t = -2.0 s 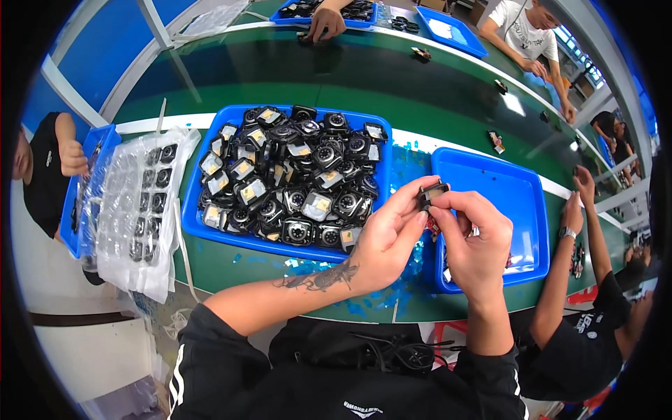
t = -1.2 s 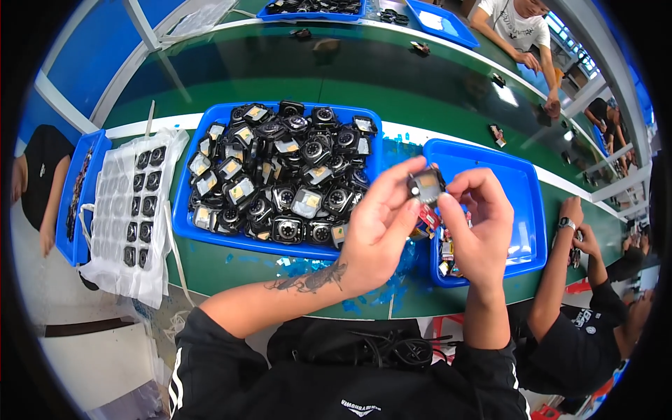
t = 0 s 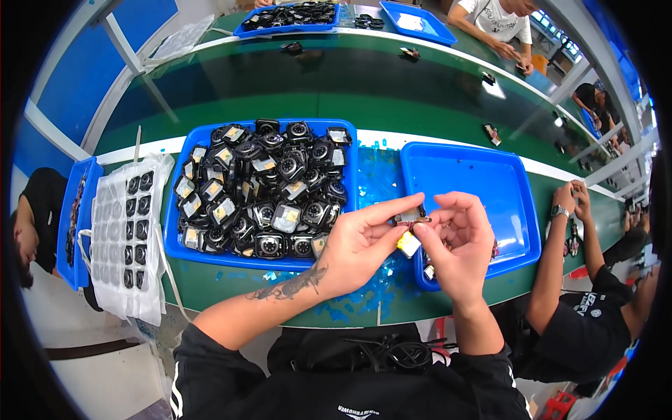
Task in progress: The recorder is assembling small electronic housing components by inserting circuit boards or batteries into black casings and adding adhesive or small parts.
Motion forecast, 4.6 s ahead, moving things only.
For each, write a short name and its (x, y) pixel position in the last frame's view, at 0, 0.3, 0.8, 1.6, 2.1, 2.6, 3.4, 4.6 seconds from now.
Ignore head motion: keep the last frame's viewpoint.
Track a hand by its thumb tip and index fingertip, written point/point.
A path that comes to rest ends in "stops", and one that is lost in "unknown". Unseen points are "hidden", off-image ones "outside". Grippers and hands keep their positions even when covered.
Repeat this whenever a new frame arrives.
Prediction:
black watch casing: (410, 214) (409, 213) (408, 214) (427, 119) (471, 125) stops
red circuit board with battery: (413, 236) (407, 237) (408, 242) (448, 171) (471, 118) stops
black watch casing: hidden hidden hidden hidden hidden (375, 191) (361, 202) (376, 211)
red circuit board with battery: hidden hidden hidden hidden hidden hidden (479, 184) (406, 232)
right hand: (418, 228)/(438, 199) (422, 229)/(441, 196) (416, 229)/(425, 193) (420, 107)/(431, 97) (331, 134)/(333, 136) (465, 208)/(463, 199) (482, 184)/(483, 182) (412, 249)/(409, 237)

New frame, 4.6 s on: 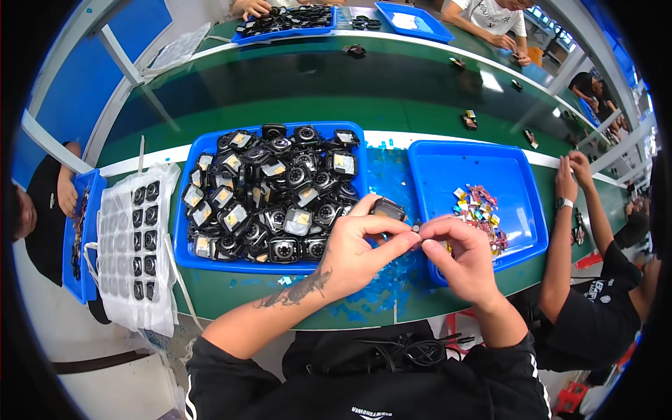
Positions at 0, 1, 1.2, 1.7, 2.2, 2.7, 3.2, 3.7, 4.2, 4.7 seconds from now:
black watch casing: (387, 210) (382, 210) (374, 204) (384, 211) (379, 199) (403, 205) (402, 204) (402, 204) (413, 215) (392, 194)
red circuit board with battery: (418, 230) (413, 229) (405, 222) (410, 229) (400, 232) (435, 225) (443, 230) (442, 229) (410, 239) (403, 224)
left hand: (411, 245)/(415, 232) (403, 237)/(399, 227) (400, 233)/(394, 224) (372, 224)/(382, 190) (371, 200)/(370, 177) (390, 228)/(398, 187) (391, 231)/(397, 194) (390, 229)/(399, 193) (397, 230)/(406, 198) (379, 207)/(388, 175)
right hand: (424, 246)/(421, 234) (416, 230)/(421, 231) (417, 225)/(418, 205) (420, 234)/(416, 226) (418, 226)/(409, 216) (415, 225)/(418, 211) (409, 220)/(411, 214) (408, 220)/(412, 215) (418, 221)/(438, 216) (419, 226)/(418, 209)

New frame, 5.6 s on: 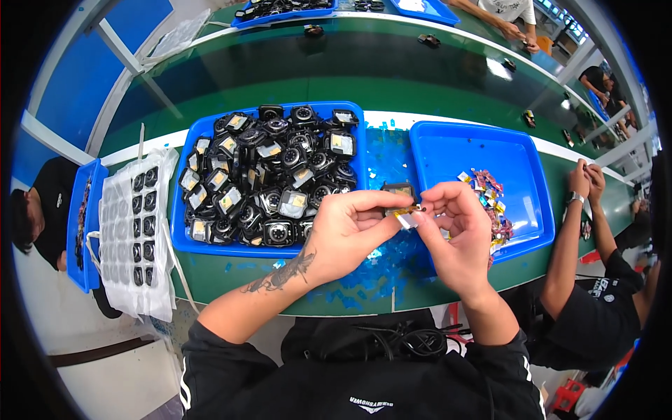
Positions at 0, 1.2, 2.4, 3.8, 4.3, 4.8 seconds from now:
black watch casing: (397, 192) (408, 81) (451, 94) stops
red circuit board with battery: (406, 215) (409, 73) (456, 89) stops
black watch casing: hidden hidden (364, 193) (384, 196) (380, 203) (386, 219)
red circuit board with battery: hidden hidden (488, 180) (419, 215) (412, 204) (410, 220)
left hand: (398, 224)/(407, 203) (406, 228)/(415, 189) (355, 175)/(367, 167) (410, 229)/(406, 218) (407, 221)/(405, 220) (407, 228)/(408, 224)
right hand: (414, 216)/(426, 196) (411, 94)/(421, 70) (460, 174)/(465, 165) (420, 214)/(423, 209) (438, 205)/(437, 196) (419, 219)/(410, 206)

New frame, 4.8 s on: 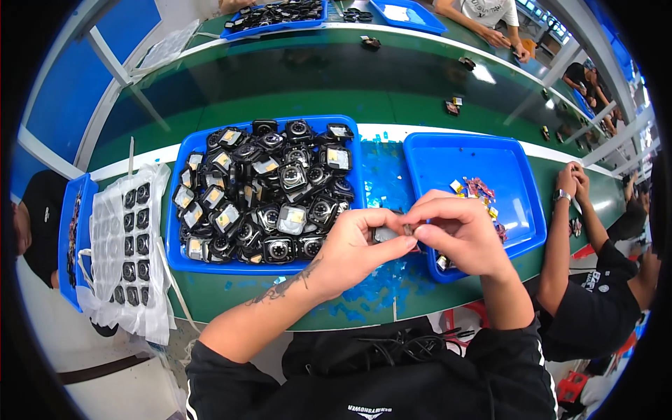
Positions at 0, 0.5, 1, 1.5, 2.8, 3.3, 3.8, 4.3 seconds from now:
black watch casing: (386, 232) (399, 207) (404, 209) (417, 222) (406, 225) (413, 226) (396, 213) (376, 206)
red circuit board with battery: (411, 232) (405, 238) (413, 242) (421, 254) (427, 248) (419, 242) (403, 235) (388, 230)
left hand: (408, 240)/(408, 237) (392, 228)/(400, 190) (396, 234)/(406, 195) (397, 243)/(414, 203) (405, 246)/(413, 238) (406, 245)/(421, 209) (400, 228)/(393, 188) (383, 212)/(369, 171)
right hand: (419, 231)/(410, 219) (409, 222)/(409, 213) (409, 224)/(411, 218) (407, 235)/(438, 228) (434, 243)/(434, 235) (421, 235)/(432, 219) (414, 221)/(416, 188) (399, 210)/(398, 176)

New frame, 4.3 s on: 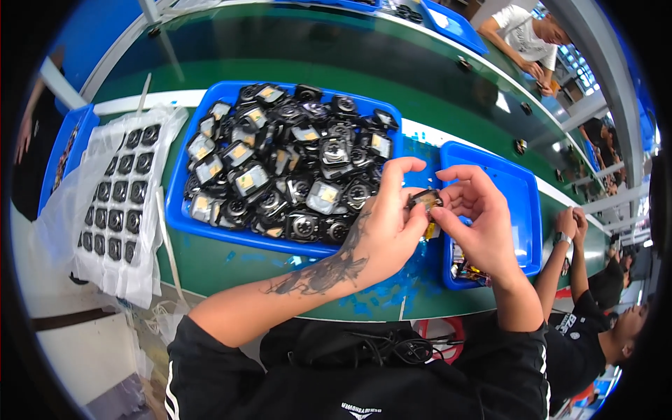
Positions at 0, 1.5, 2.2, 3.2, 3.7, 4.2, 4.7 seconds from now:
black watch casing: (425, 202) (533, 147) stops
red circuit board with battery: (430, 228) (535, 153) stops
black watch casing: hidden (409, 205) (399, 214) (407, 244) (410, 247) (399, 225) (423, 199)
red circuit board with battery: hidden hidden (504, 208) (448, 249) (449, 257) (433, 224) (443, 232)
left hand: (420, 210)/(416, 166) (404, 178)/(413, 187) (425, 219)/(436, 201) (436, 251)/(439, 242) (436, 258)/(439, 249) (430, 233)/(429, 226) (418, 196)/(430, 174)
right hand: (436, 211)/(443, 178) (422, 241)/(430, 226) (506, 220)/(506, 219) (457, 247)/(450, 251) (462, 256)/(456, 256) (442, 226)/(451, 221) (460, 232)/(461, 221)

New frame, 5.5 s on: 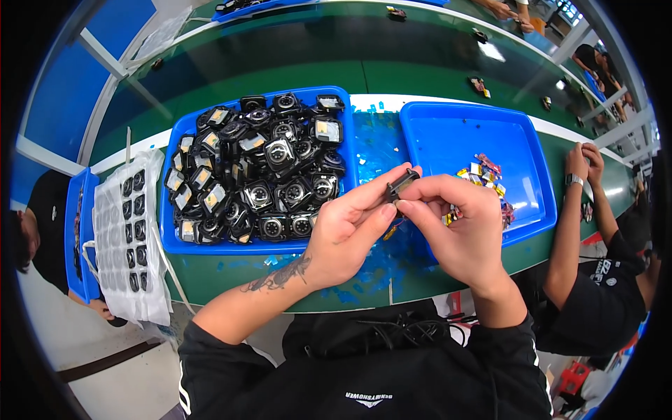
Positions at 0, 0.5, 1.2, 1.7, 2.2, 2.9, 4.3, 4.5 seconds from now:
black watch casing: (402, 185) (401, 196) (381, 167) (388, 189) (397, 201) (401, 193) (393, 64) (401, 78)
red circuit board with battery: (393, 229) (393, 216) (393, 198) (405, 220) (398, 216) (391, 204) (379, 65) (387, 73)
left hand: (392, 210)/(403, 168) (389, 219)/(401, 171) (367, 178)/(374, 140) (386, 214)/(402, 195) (401, 224)/(410, 193) (397, 214)/(406, 174) (411, 237)/(419, 193) (414, 264)/(443, 259)
right hand: (409, 204)/(411, 198) (404, 209)/(416, 210) (411, 220)/(419, 188) (420, 208)/(421, 207) (415, 211)/(429, 191) (411, 207)/(435, 198) (397, 71)/(402, 58) (398, 81)/(405, 71)

